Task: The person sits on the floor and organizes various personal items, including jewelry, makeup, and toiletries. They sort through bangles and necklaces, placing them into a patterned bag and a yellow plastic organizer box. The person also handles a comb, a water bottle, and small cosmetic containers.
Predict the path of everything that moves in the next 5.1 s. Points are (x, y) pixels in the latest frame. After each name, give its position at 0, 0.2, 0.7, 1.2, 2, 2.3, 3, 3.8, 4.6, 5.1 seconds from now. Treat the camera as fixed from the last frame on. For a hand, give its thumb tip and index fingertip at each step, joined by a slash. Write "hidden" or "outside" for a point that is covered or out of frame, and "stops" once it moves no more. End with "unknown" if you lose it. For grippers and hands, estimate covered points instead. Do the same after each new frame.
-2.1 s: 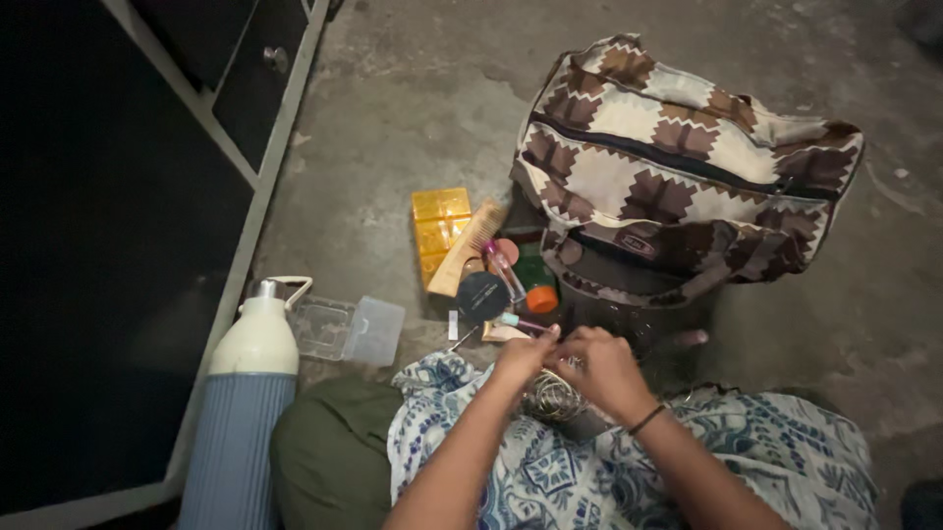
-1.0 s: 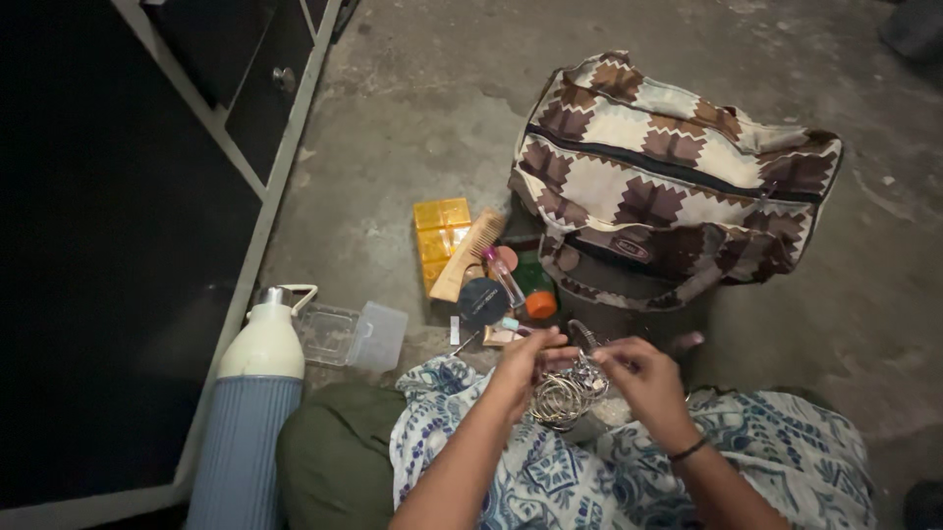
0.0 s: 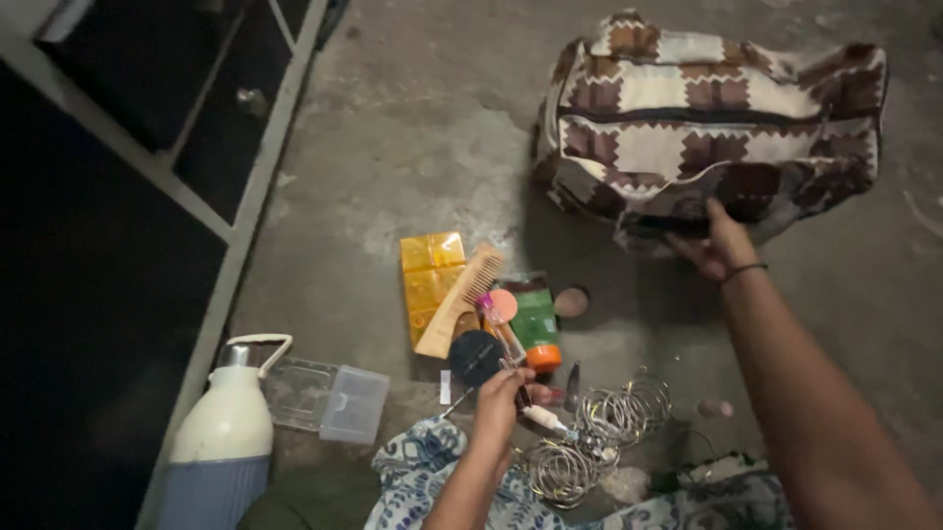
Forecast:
stack of silver bangles: (519, 383) (523, 381) (527, 397) (522, 394) (517, 381) (533, 393) (561, 402) (558, 409) (555, 417) (526, 391)
left hand: (518, 373)/(533, 372) (528, 379)/(546, 380) (540, 396)/(555, 401) (545, 399)/(557, 394) (540, 388)/(551, 390) (548, 397)/(563, 399) (574, 411)/(580, 416) (570, 407)/(573, 409) (571, 408)/(573, 415) (550, 395)/(551, 391)
right hand: (710, 193)/(686, 198) (656, 352)/(655, 345) (653, 421)/(661, 419) (597, 436)/(608, 429) (614, 434)/(618, 429) (599, 441)/(606, 435) (603, 443)/(596, 427) (595, 447)/(593, 435) (586, 453)/(589, 444) (564, 495)/(590, 490)

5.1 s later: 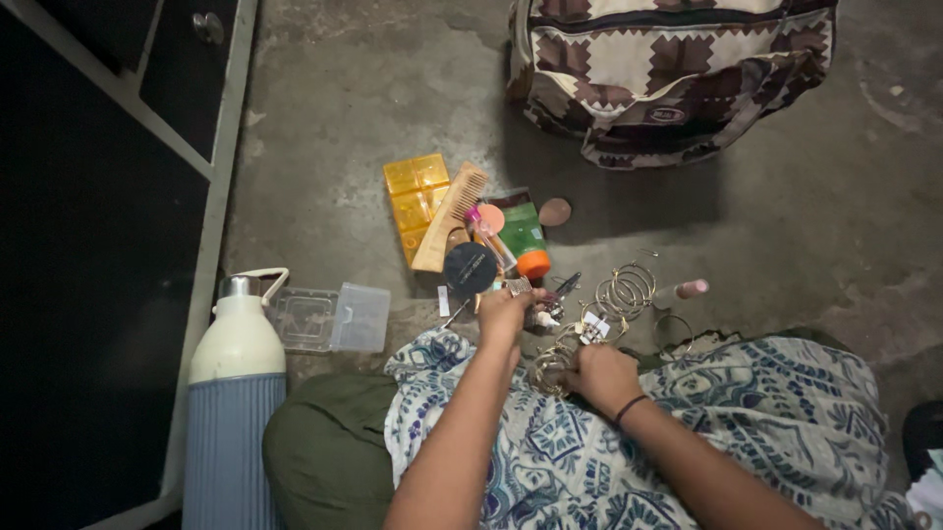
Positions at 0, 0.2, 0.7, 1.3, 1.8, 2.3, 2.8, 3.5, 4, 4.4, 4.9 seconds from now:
stack of silver bangles: (517, 293) (518, 293) (541, 288) (521, 278) (525, 282) (545, 285) (523, 286) (527, 278) (527, 279) (527, 279) (538, 283)
white card of hairpins: (592, 327) (592, 327) (592, 327) (592, 327) (592, 327) (592, 327) (592, 327) (619, 250) (614, 238) stops
left hand: (539, 294)/(540, 291) (541, 295)/(541, 291) (548, 291)/(559, 287) (535, 284)/(537, 273) (538, 289)/(542, 279) (557, 291)/(559, 287) (544, 289)/(545, 282) (546, 284)/(544, 281) (547, 288)/(546, 282) (542, 286)/(545, 280) (544, 279)/(546, 269)
right hand: (558, 379)/(580, 374) (578, 343)/(591, 343) (602, 291)/(601, 275) (594, 308)/(598, 299) (722, 220)/(719, 223) (587, 303)/(585, 288) (588, 352)/(585, 304) (608, 302)/(612, 259) (632, 326)/(628, 305) (660, 321)/(659, 292) (683, 319)/(691, 309)

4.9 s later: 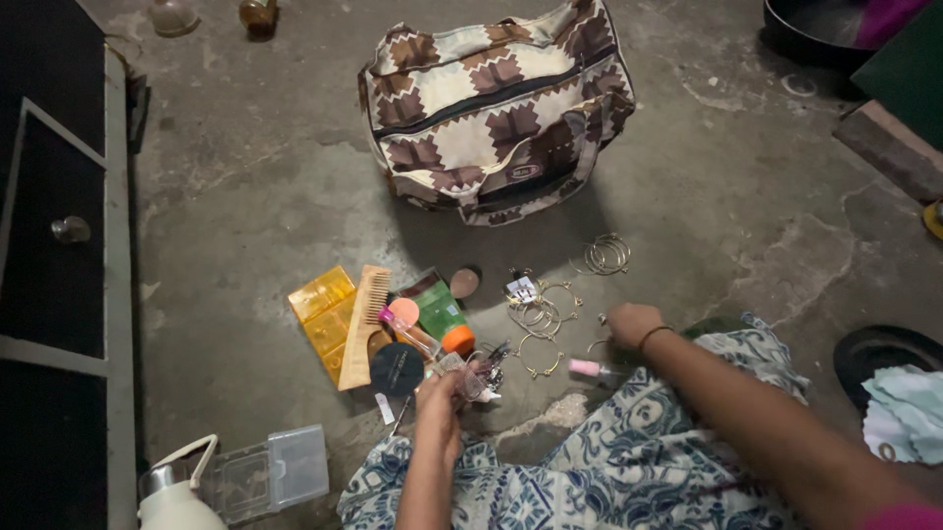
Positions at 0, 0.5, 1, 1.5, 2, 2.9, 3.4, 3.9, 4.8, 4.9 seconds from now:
stack of silver bangles: (457, 372) (470, 364) (471, 384) (480, 387) (482, 364) (464, 372) (461, 368) (483, 372) (454, 376) (451, 377)
gold charm bangle: hidden hidden hidden hidden hidden hidden (597, 267) (525, 366) (580, 322) (596, 345)
left hand: (460, 368)/(462, 355) (407, 358)/(471, 341) (488, 384)/(487, 376) (456, 369)/(480, 365) (481, 370)/(483, 361) (469, 371)/(476, 366) (468, 366)/(471, 361) (499, 376)/(500, 363) (477, 371)/(466, 359) (471, 369)/(466, 357)
right hand: (613, 343)/(617, 330) (614, 342)/(618, 330) (606, 335)/(612, 328) (584, 313)/(601, 308) (555, 308)/(566, 302) (608, 261)/(618, 258) (614, 269)/(611, 262) (531, 364)/(519, 338) (577, 345)/(572, 322) (595, 338)/(588, 322)

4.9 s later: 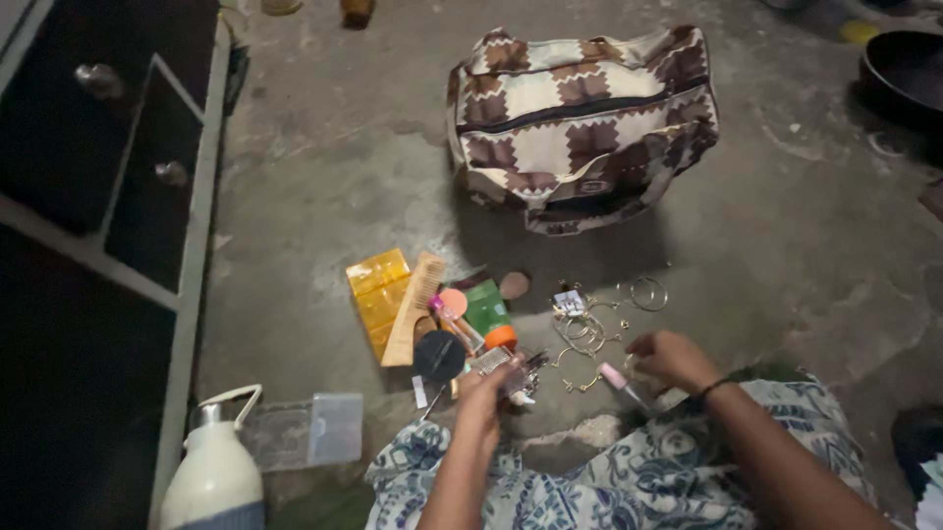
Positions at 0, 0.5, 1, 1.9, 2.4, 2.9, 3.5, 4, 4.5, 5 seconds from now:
stack of silver bangles: (495, 367) (524, 361) (530, 371) (497, 374) (497, 375) (511, 386) (557, 423) (626, 474) (648, 499) (643, 486)
gold charm bangle: (639, 368) (661, 371) (682, 374) stops
left hand: (517, 362)/(512, 351) (491, 347)/(518, 337) (476, 345)/(538, 347) (506, 366)/(510, 357) (505, 369)/(513, 360) (505, 369)/(512, 362) (533, 400)/(558, 398) (564, 443)/(624, 436) (601, 469)/(651, 457) (692, 503)/(662, 506)
right hand: (641, 360)/(635, 343) (650, 315)/(651, 309) (577, 358)/(579, 345) (572, 347)/(580, 340) (578, 345)/(583, 335) (618, 326)/(615, 330) (649, 380)/(633, 374) (681, 493)/(661, 464) (675, 487)/(658, 434) (685, 497)/(623, 447)

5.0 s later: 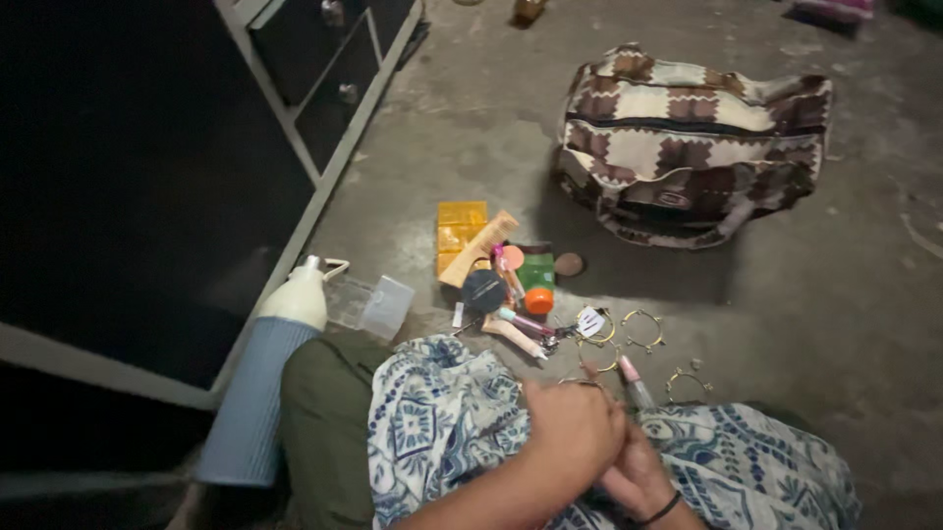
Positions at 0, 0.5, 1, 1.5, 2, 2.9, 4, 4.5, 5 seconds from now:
stack of silver bangles: (586, 395) (599, 379) (588, 365) (578, 355) (600, 365) (528, 331) (420, 275) stops
clear plastic lidded box: (368, 305) (368, 305) (379, 267) (395, 264) (413, 285) (422, 287) stops
left hand: (617, 410)/(596, 415) (436, 273)/(427, 261) (407, 281)/(402, 285) (426, 277)/(418, 282) (416, 290)/(410, 280) (394, 253)/(366, 254) (385, 244)/(377, 239) stops
right hand: (616, 411)/(587, 372) (605, 363)/(605, 337) (594, 357)/(602, 323) (580, 361)/(591, 332) (602, 370)/(610, 342) (531, 323)/(537, 303) (422, 272)/(436, 260) (421, 268)/(431, 262) (434, 287)/(438, 261)

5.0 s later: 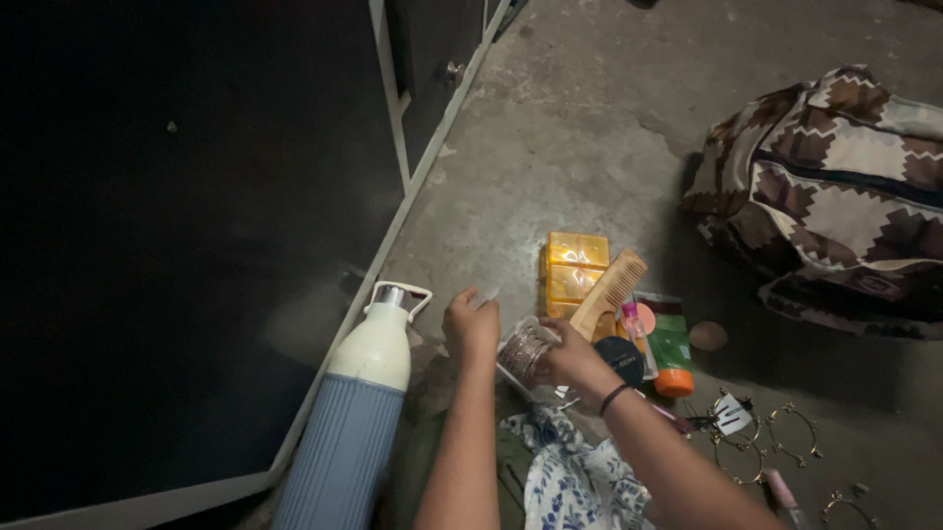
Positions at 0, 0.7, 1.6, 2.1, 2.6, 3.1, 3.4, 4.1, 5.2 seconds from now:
stack of silver bangles: (526, 350) (527, 354) (525, 355) (538, 374) hidden hidden hidden hidden hidden
clear plastic lidded box: (528, 361) (532, 358) (527, 358) (540, 370) (530, 369) (530, 363) (535, 360) (512, 346) (479, 345)
wooden comb: (607, 296) (607, 296) (607, 296) (607, 296) (607, 296) (607, 296) (607, 296) (606, 309) (652, 307)
left hand: (490, 303)/(473, 289) (489, 302)/(474, 287) (488, 301)/(477, 288) (529, 339)/(511, 310) (523, 398)/(514, 359) (525, 380)/(508, 339) (529, 380)/(511, 339) (528, 374)/(496, 311) (702, 472)/(698, 459)
right hand: (543, 364)/(542, 322) (567, 348)/(567, 317) (551, 370)/(540, 340) (763, 472)/(745, 443) (648, 479)/(630, 447) (558, 399)/(535, 364) (557, 391)/(539, 367) (569, 400)/(564, 342) (812, 465)/(810, 461)

